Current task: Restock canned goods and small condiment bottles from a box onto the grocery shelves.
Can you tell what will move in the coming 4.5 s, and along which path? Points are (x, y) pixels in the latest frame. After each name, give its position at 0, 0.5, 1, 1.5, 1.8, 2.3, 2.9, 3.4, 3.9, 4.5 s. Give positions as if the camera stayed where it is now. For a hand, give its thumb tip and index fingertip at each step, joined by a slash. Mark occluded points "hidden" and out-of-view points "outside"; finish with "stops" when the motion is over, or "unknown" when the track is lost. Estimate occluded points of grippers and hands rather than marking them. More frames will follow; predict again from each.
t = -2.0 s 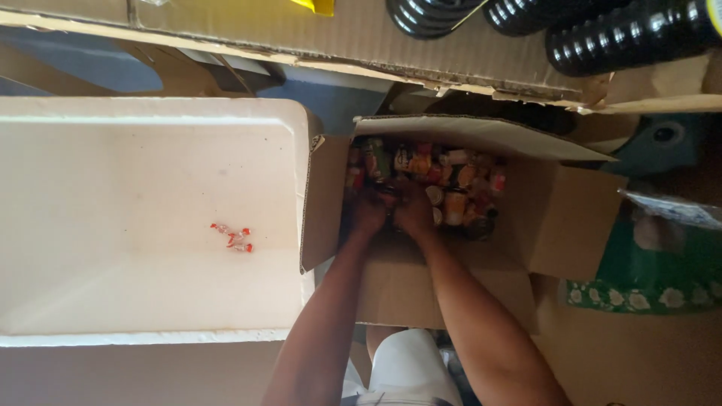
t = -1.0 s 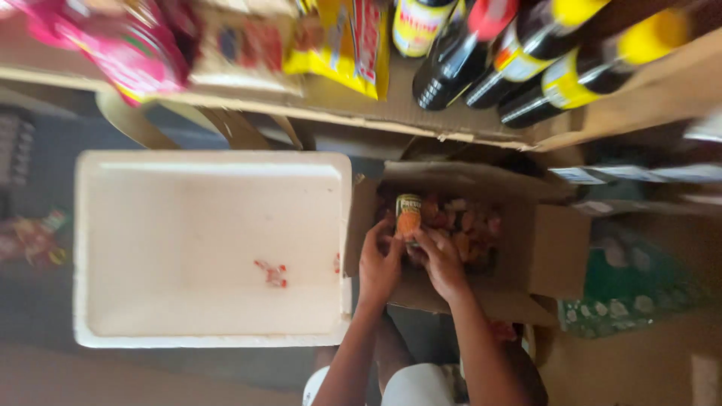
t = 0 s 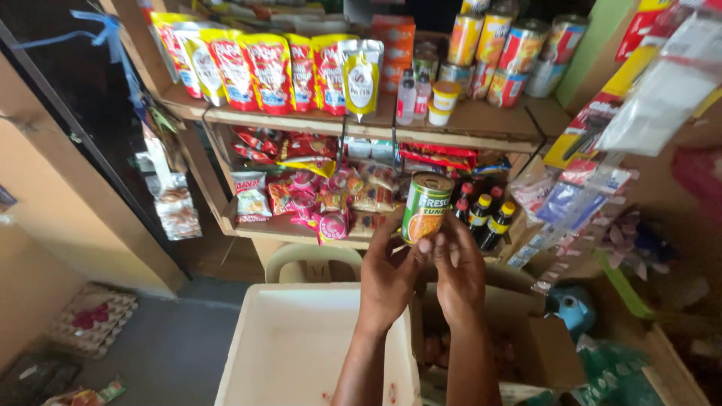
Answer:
green Fresca tuna can: (426, 210) (430, 197) (423, 194) (434, 204) (391, 217) (395, 238) (422, 240) (437, 228) (492, 187) (505, 21)
left hand: (427, 243)/(406, 207) (438, 243)/(406, 197) (413, 240)/(399, 197) (408, 242)/(405, 209) (398, 242)/(402, 222) (393, 265)/(375, 214) (420, 270)/(394, 230) (403, 239)/(437, 239) (473, 216)/(468, 183) (498, 58)/(492, 1)
right hand: (442, 238)/(441, 211) (456, 225)/(450, 197) (444, 233)/(446, 196) (425, 245)/(448, 200) (404, 265)/(425, 218) (401, 273)/(416, 230) (449, 249)/(458, 231) (455, 243)/(465, 210) (484, 204)/(495, 173) (492, 45)/(511, 10)

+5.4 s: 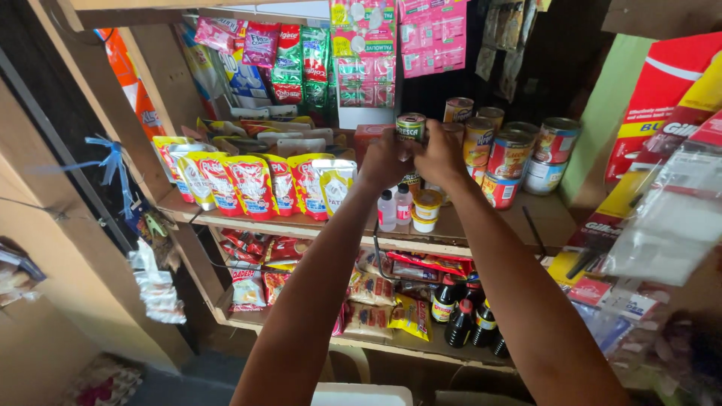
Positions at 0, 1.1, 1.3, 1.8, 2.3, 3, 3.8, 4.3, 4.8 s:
green Fresca tuna can: (411, 135) (414, 191) stops
left hand: (416, 158)/(396, 136) (421, 183)/(415, 161) (451, 287)/(452, 277) outside outside outside outside outside outside
right hand: (407, 145)/(420, 126) (449, 176)/(462, 154) (482, 275)/(479, 266) outside outside outside outside outside outside

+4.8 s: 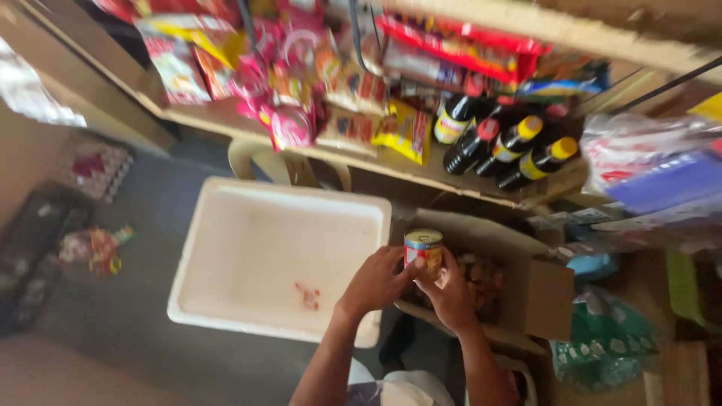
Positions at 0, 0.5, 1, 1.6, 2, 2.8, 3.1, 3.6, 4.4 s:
red Lucky 7 can: (423, 253) (381, 235) (384, 249) (379, 254) (377, 268) (318, 292) (362, 280) (380, 309) (469, 308)
left hand: (418, 259)/(416, 254) (341, 214)/(390, 220) (347, 243)/(382, 197) (328, 240)/(388, 227) (379, 332)/(379, 220) outside/(293, 278) (323, 294)/(348, 213) (336, 349)/(373, 243) (398, 285)/(465, 299)
right hand: (413, 274)/(425, 243) (393, 275)/(432, 220) (353, 291)/(428, 202) (345, 297)/(420, 217) (362, 298)/(443, 267) (339, 344)/(418, 261) (315, 370)/(422, 268) (361, 349)/(478, 307) (417, 347)/(533, 269)

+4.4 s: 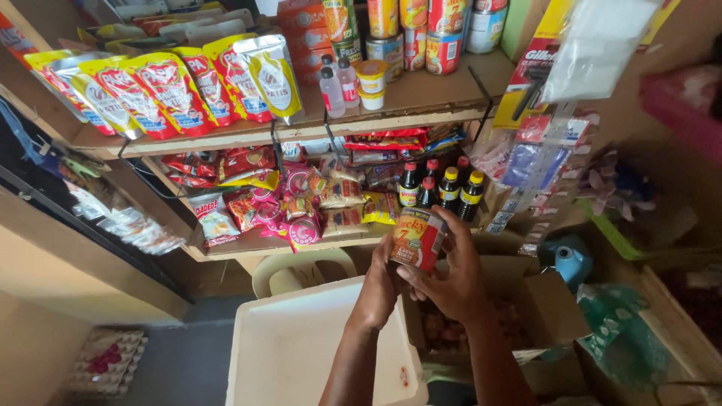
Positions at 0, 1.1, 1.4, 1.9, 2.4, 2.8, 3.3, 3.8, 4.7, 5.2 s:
red Lucky 7 can: (417, 240) (499, 194) (491, 185) (456, 115) (434, 58) (421, 55) (420, 50) (417, 50) stops
left hand: (378, 238)/(420, 246) (502, 222)/(473, 182) (499, 218)/(464, 171) (472, 141)/(432, 99) (448, 67)/(419, 52) (430, 66)/(397, 42) (429, 69)/(398, 45) (432, 76)/(410, 66) (436, 86)/(424, 75) (442, 94)/(416, 75)
right hand: (402, 270)/(434, 209) (497, 230)/(513, 165) (485, 228)/(500, 165) (445, 159)/(466, 113) (428, 85)/(450, 45) (434, 79)/(441, 48) (437, 67)/(438, 59) (432, 80)/(432, 70) (427, 84)/(432, 76) (431, 84)/(435, 76)

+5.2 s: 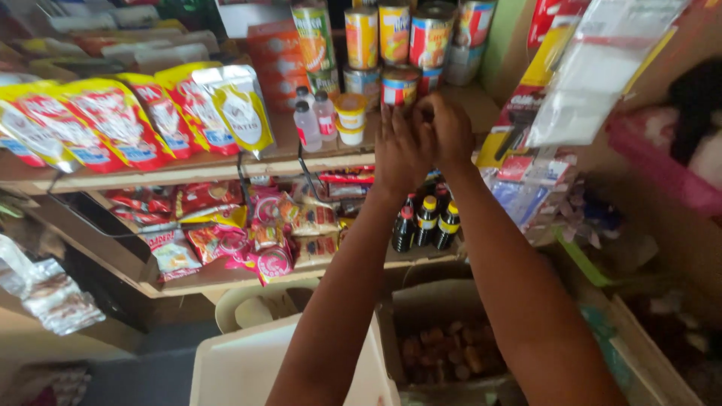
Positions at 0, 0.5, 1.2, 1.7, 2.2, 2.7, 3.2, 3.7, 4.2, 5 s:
red Lucky 7 can: hidden hidden hidden hidden hidden hidden hidden (439, 348) (461, 338) (432, 239)
left hand: (427, 128)/(399, 106) (424, 255)/(423, 242) (431, 350)/(425, 356) (442, 361)/(443, 365) (435, 351)/(431, 351) (427, 352)/(422, 351) (419, 345)/(415, 350) (439, 349)/(421, 347) (437, 340)/(436, 315) (437, 258)/(411, 167)
right hand: (416, 117)/(420, 109) (456, 270)/(452, 263) (460, 373)/(465, 373) (460, 368)/(463, 362) (450, 354)/(452, 354) (423, 330)/(418, 323) (416, 334)/(413, 321) (442, 352)/(439, 333) (488, 340)/(470, 337) (427, 283)/(454, 225)

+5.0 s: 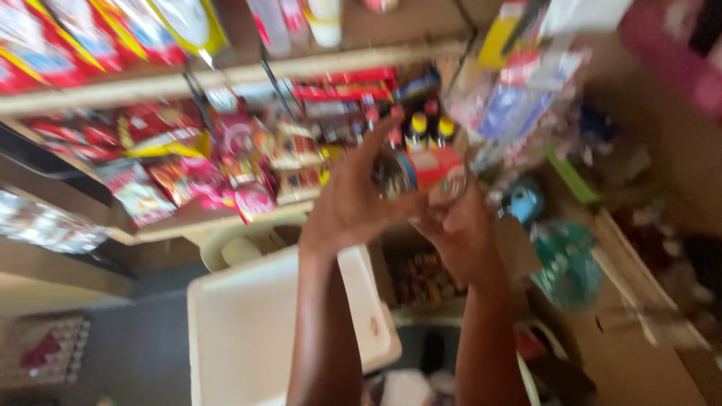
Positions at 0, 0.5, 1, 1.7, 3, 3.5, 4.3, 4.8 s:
red Lucky 7 can: (421, 177) (426, 173) (434, 174) (381, 172) (372, 201) (377, 216) (374, 189) (395, 195)
left hand: (426, 195)/(401, 110) (433, 197)/(388, 133) (435, 215)/(411, 144) (365, 190)/(367, 158) (324, 203)/(370, 183) (343, 202)/(414, 206) (319, 201)/(379, 181) (415, 234)/(361, 177)
right hand: (417, 216)/(440, 163) (437, 211)/(422, 169) (459, 202)/(438, 166) (415, 208)/(413, 180) (413, 253)/(416, 230) (404, 278)/(418, 256) (414, 246)/(422, 212) (399, 253)/(413, 192)

